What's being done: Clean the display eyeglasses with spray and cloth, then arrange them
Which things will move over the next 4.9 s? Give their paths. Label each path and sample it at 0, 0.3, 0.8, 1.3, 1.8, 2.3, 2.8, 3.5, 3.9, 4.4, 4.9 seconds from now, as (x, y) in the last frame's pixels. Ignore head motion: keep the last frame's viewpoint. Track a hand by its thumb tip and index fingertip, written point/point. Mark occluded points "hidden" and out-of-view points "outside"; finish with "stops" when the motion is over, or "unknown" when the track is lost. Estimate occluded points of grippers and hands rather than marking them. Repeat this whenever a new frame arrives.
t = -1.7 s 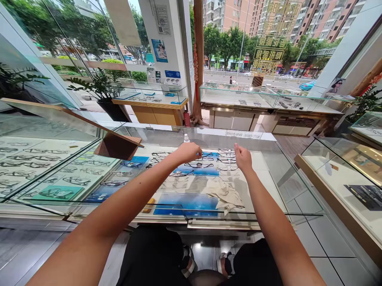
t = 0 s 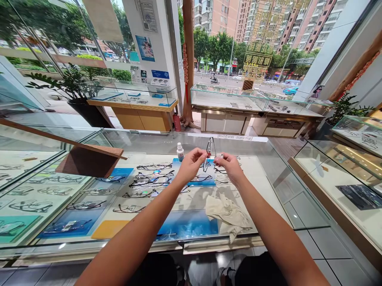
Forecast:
thin metal-framed eyeglasses: (208, 155) (206, 154) (207, 157) (214, 161) (200, 150) (201, 149) (212, 157) (218, 155) stops
small white spray bottle: (180, 152) (180, 152) (180, 152) (180, 152) (180, 152) (180, 152) (180, 152) (180, 152) (182, 152) (181, 141) (187, 152)
left hand: (209, 154)/(207, 157) (207, 153)/(205, 156) (208, 156)/(206, 159) (215, 163)/(214, 165) (202, 149)/(199, 151) (203, 150)/(201, 152) (213, 160)/(211, 161) (186, 148)/(177, 140) (186, 154)/(181, 147) (185, 141)/(184, 138) (177, 136)/(191, 150)
right hand: (214, 159)/(215, 160) (228, 150)/(231, 151) (245, 143)/(240, 146) (216, 158)/(217, 160) (225, 155)/(226, 157) (232, 150)/(234, 154) (210, 165)/(208, 162) (217, 158)/(215, 160) (220, 155)/(217, 158) stops

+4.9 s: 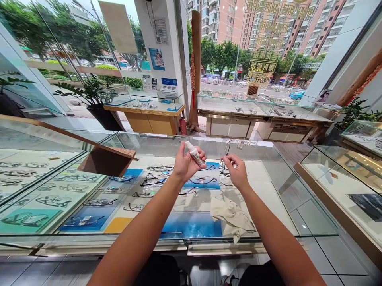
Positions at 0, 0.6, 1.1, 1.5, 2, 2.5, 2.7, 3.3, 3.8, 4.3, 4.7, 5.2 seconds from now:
thin metal-framed eyeglasses: (225, 158) (219, 161) (217, 164) (217, 165) (225, 158) (227, 158) (227, 158) (227, 158) (235, 154) (234, 154) (235, 154) (231, 156)
small white spray bottle: (195, 154) (202, 158) (205, 160) (206, 161) (212, 166) (188, 148) (184, 150) (183, 153) (185, 155) stops
beige cleaning cloth: (232, 216) (232, 216) (232, 216) (232, 216) (232, 216) (232, 216) (232, 216) (232, 216) (232, 216) (235, 219) (233, 208) (219, 187)
left hand: (186, 140)/(198, 153) (202, 149)/(207, 157) (208, 154)/(209, 162) (209, 154)/(211, 161) (218, 164)/(214, 170) (192, 150)/(192, 148) (188, 148)/(190, 149) (188, 152)/(185, 149) (239, 209)/(230, 200) (234, 216)/(230, 209) (231, 183)/(225, 188) (215, 158)/(213, 160)
right hand: (225, 158)/(222, 162) (218, 163)/(217, 168) (215, 167)/(214, 172) (215, 168)/(214, 173) (226, 158)/(221, 161) (227, 157)/(224, 160) (227, 156)/(225, 160) (228, 157)/(225, 160) (236, 151)/(233, 154) (235, 152)/(232, 155) (236, 152)/(233, 154) (233, 154)/(231, 158)

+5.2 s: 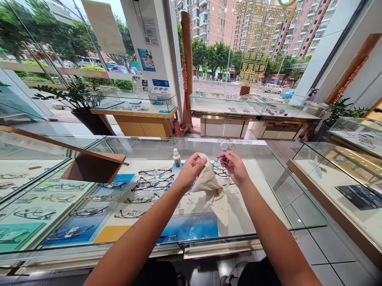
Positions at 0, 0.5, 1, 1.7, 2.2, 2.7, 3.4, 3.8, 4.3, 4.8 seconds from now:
thin metal-framed eyeglasses: (223, 156) (218, 157) (218, 157) (218, 158) (213, 158) (213, 158) (219, 156) stops
beige cleaning cloth: (212, 188) (214, 189) (214, 189) (216, 189) (214, 183) (214, 183) (216, 178) (212, 178) (214, 175) (211, 174)
left hand: (207, 159)/(205, 161) (215, 168)/(210, 162) (214, 166)/(203, 164) (218, 166)/(217, 174) (219, 170)/(219, 174) (219, 168)/(215, 166) (218, 165)/(216, 176) (217, 166)/(216, 172) (217, 165)/(217, 170) (217, 168)/(217, 163)
right hand: (225, 153)/(223, 158) (219, 158)/(216, 160) (218, 158)/(215, 161) (219, 158)/(215, 162) (215, 161)/(211, 165) (213, 162)/(211, 166) (219, 158)/(215, 162) (217, 160)/(213, 164) (218, 159)/(214, 161) (216, 160)/(215, 161)

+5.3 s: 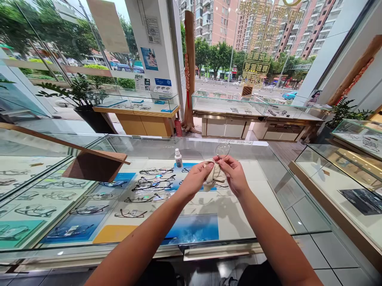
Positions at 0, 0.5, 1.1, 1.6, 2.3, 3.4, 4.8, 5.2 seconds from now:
thin metal-framed eyeglasses: (220, 157) (216, 162) (213, 166) (214, 166) (210, 168) (210, 169) (232, 154) (222, 163)
beige cleaning cloth: (213, 176) (208, 165) (208, 167) (210, 168) (203, 165) (206, 169) (229, 218) (227, 216)
left hand: (214, 163)/(218, 167) (205, 156)/(211, 160) (215, 165)/(213, 160) (214, 163)/(214, 159) (205, 156)/(207, 162) (212, 165)/(210, 161) (237, 216)/(232, 208) (215, 170)/(201, 147)
right hand: (220, 161)/(219, 163) (219, 162)/(219, 169) (213, 166)/(211, 174) (213, 165)/(215, 176) (211, 170)/(208, 177) (211, 172)/(208, 177) (237, 153)/(233, 156) (228, 160)/(224, 168)

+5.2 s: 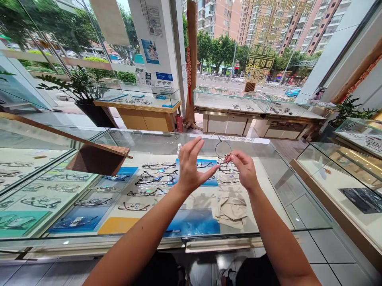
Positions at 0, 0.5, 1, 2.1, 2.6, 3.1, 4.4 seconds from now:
thin metal-framed eyeglasses: (226, 158) (223, 165) (214, 132) (220, 100) (220, 99) (219, 100) (226, 102)
left hand: (218, 165)/(205, 142) (220, 167)/(212, 150) (207, 129)/(188, 115) (213, 107)/(187, 85) (214, 109)/(188, 86) (215, 111)/(188, 87) (219, 110)/(198, 94)
right hand: (232, 156)/(228, 163) (228, 161)/(226, 170) (228, 145)/(242, 127) (228, 114)/(252, 101) (230, 114)/(253, 101) (227, 114)/(248, 106) (235, 112)/(264, 103)

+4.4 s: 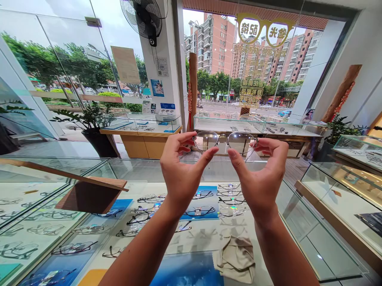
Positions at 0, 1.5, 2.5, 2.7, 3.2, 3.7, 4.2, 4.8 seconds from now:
thin metal-framed eyeglasses: (223, 141) (221, 143) (223, 148) (220, 151) (222, 158) (219, 158) (218, 152) (208, 168)
left hand: (216, 148)/(197, 135) (216, 152)/(190, 133) (217, 151)/(205, 132) (217, 155)/(210, 133) (221, 163)/(216, 136) (220, 162)/(213, 133) (224, 155)/(221, 160) (207, 168)/(206, 171)
right hand: (231, 151)/(257, 141) (257, 140)/(248, 139) (245, 143)/(242, 140) (232, 151)/(229, 151) (226, 156)/(225, 160) (221, 156)/(221, 159) (219, 153)/(217, 154) (218, 156)/(221, 164)

